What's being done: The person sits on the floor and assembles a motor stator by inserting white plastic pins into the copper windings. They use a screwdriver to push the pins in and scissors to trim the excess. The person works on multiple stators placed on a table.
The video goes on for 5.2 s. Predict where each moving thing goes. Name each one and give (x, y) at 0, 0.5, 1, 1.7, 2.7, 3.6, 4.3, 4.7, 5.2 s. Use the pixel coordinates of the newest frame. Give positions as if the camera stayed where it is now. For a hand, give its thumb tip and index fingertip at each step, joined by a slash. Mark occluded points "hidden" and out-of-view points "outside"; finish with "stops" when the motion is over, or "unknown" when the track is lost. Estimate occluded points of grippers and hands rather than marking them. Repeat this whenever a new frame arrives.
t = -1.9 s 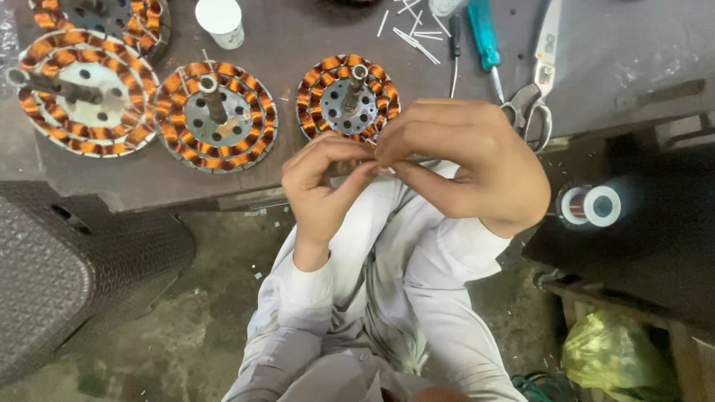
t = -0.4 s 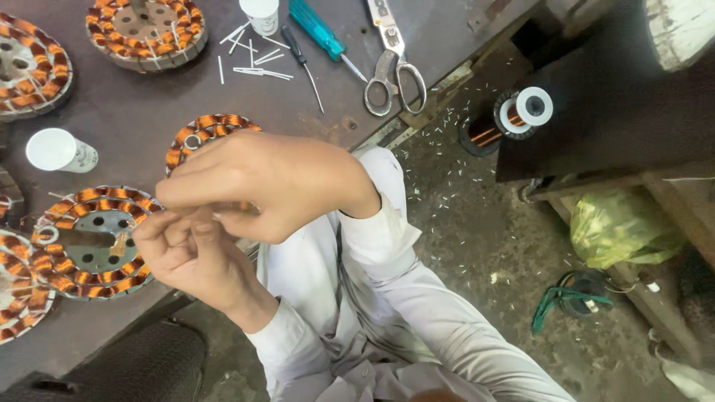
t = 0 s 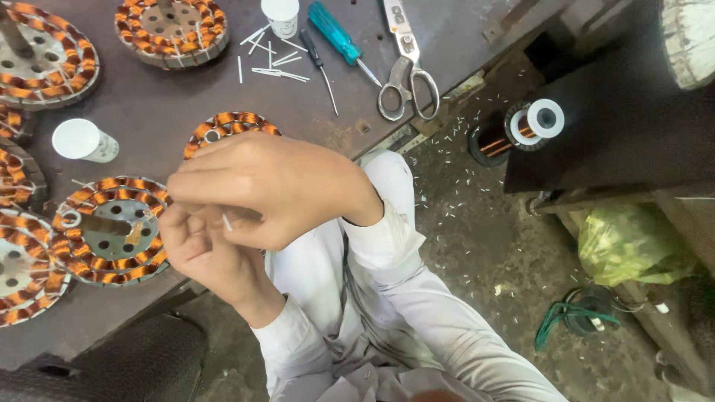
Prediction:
thin white plastic pin: (227, 223) (231, 210) (234, 198) (232, 199) (235, 184) (229, 194) (238, 187) (244, 183) hidden
left hand: (217, 207)/(194, 199) (214, 207)/(209, 197) (208, 216)/(202, 203) (222, 202)/(206, 214) (247, 198)/(234, 192) (242, 200)/(228, 196) (239, 191)/(225, 176) (242, 188)/(235, 178) (246, 191)/(225, 178)
right hand: (229, 226)/(187, 203) (224, 219)/(199, 199) (227, 214)/(213, 194) (241, 209)/(215, 201) (234, 185)/(224, 172) (232, 190)/(216, 188) (231, 182)/(197, 184) (251, 168)/(226, 173) (250, 180)/(234, 177)

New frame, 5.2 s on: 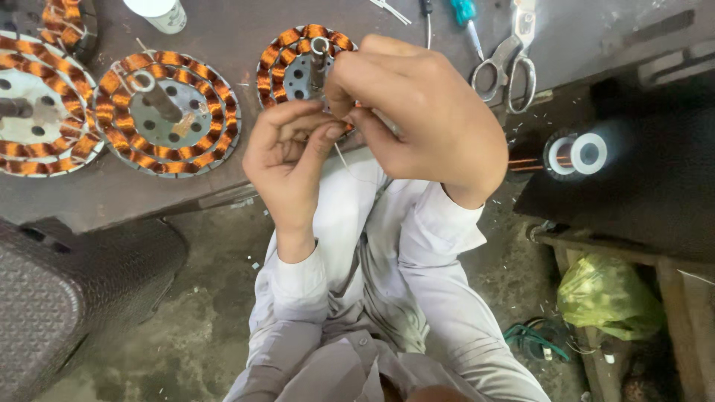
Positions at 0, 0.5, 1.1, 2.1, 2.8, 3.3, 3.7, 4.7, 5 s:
thin white plastic pin: hidden hidden hidden (322, 114) (318, 116) (322, 115) (324, 114) (314, 97) (315, 102)
left hand: (328, 129)/(313, 108) (318, 132)/(305, 106) (312, 127)/(298, 112) (298, 124)/(280, 111) (298, 124)/(278, 110) (297, 125)/(277, 110) (297, 126)/(279, 110) (291, 115)/(273, 98) (292, 114)/(276, 105)
right hand: (362, 118)/(359, 109) (337, 133)/(322, 91) (319, 141)/(300, 100) (331, 129)/(333, 76) (325, 130)/(329, 75) (326, 141)/(338, 97) (342, 126)/(346, 77) (345, 108)/(338, 74) (341, 130)/(338, 75)

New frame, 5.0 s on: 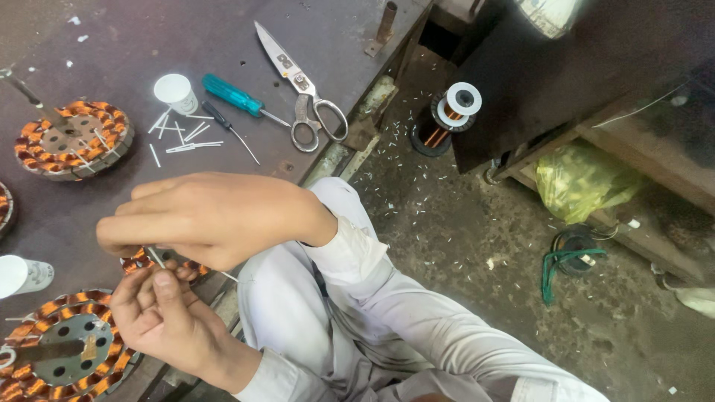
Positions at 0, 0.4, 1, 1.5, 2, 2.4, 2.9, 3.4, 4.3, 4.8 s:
thin white plastic pin: (156, 258) (158, 258) (162, 255) (161, 258) hidden hidden hidden hidden (204, 246) (198, 244)
left hand: (163, 272)/(148, 274) (164, 275)/(150, 275) (164, 273)/(152, 273) (169, 269)/(151, 267) (207, 259)/(193, 256) (216, 251)/(194, 243) (208, 249)/(194, 244) (205, 247)/(192, 239) (283, 292)/(277, 279) (280, 289)/(272, 276)
right hand: (170, 270)/(119, 248) (169, 269)/(107, 248) (180, 256)/(117, 247) (165, 274)/(133, 247) (183, 271)/(144, 255) (189, 267)/(139, 254) (188, 257)/(154, 238) (222, 243)/(209, 235) (252, 263)/(256, 247) (242, 247)/(246, 237)

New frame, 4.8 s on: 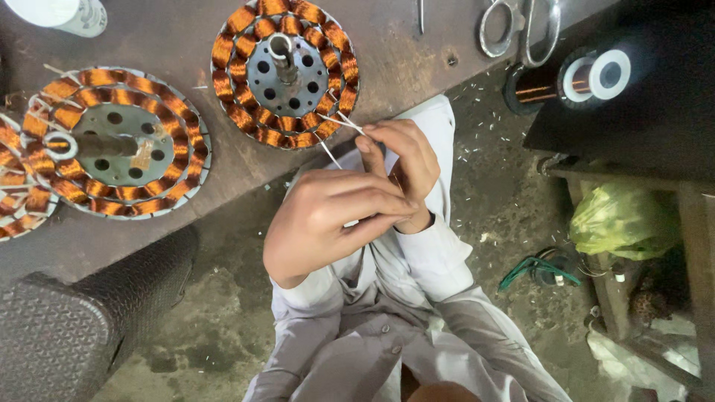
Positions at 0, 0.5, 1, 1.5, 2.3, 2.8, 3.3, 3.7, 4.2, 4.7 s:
small black-handled screwdriver: (421, 13) (421, 13) (421, 13) (380, 8) (359, 147) (452, 146) (407, 160) (365, 170) (363, 168) (342, 166)
thin white plastic pin: (351, 123) (333, 131) (316, 139) stops
left hand: (399, 221)/(404, 207) (341, 130)/(325, 99) (264, 91)/(253, 81) (262, 72)/(249, 55) (259, 65)/(249, 56) (276, 98)/(260, 88) (289, 112)/(292, 105) (297, 125)/(298, 118) (298, 122)/(297, 116) (298, 120)/(295, 111)
right hand: (359, 134)/(376, 128) (429, 11)/outside outside outside (417, 98)/(410, 108) (474, 139)/(460, 146) (410, 168)/(425, 156) (374, 180)/(403, 169) (380, 171)/(411, 166) (364, 164)/(392, 162)

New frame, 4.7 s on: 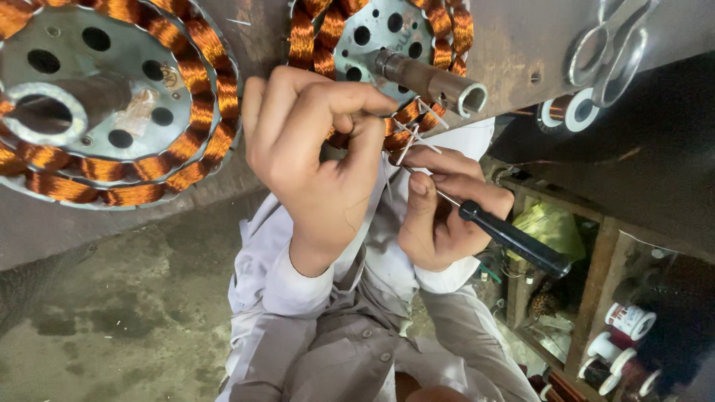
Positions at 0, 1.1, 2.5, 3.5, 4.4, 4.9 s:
small black-handled screwdriver: (471, 211) (422, 232) (488, 45) stops
left hand: (365, 107)/(380, 100) (367, 114)/(379, 105) (366, 118)/(374, 120) (372, 115)/(381, 111) (372, 113)/(379, 110) (372, 112)/(370, 108)
right hand: (416, 175)/(453, 181) (385, 173)/(419, 189) (387, 182)/(411, 186) (404, 162)/(418, 161) (412, 160)/(418, 148) (404, 166)/(416, 153)

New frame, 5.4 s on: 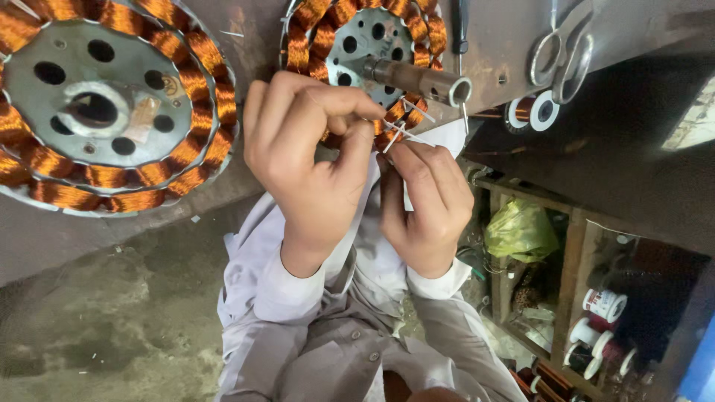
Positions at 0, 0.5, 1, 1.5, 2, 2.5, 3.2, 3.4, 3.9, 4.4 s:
small black-handled screwdriver: (460, 50) (460, 50) (514, 62) (491, 170) (468, 164) (455, 186) (451, 184) (448, 185) (453, 177) (432, 187)
left hand: (360, 116)/(365, 112) (351, 117)/(363, 120) (353, 118)/(362, 123) (347, 109)/(348, 105) (331, 131)/(264, 68) (346, 136)/(281, 64) (339, 141)/(276, 61) (339, 143)/(274, 66) (343, 141)/(281, 69) (341, 139)/(281, 71)
right hand: (393, 162)/(393, 146) (486, 131)/(500, 126) (499, 82)/(502, 86) (466, 159)/(485, 153) (440, 153)/(459, 149) (426, 166)/(449, 166) (416, 170)/(445, 165) (421, 170)/(450, 167) (423, 160)/(450, 158) (398, 151)/(427, 147)

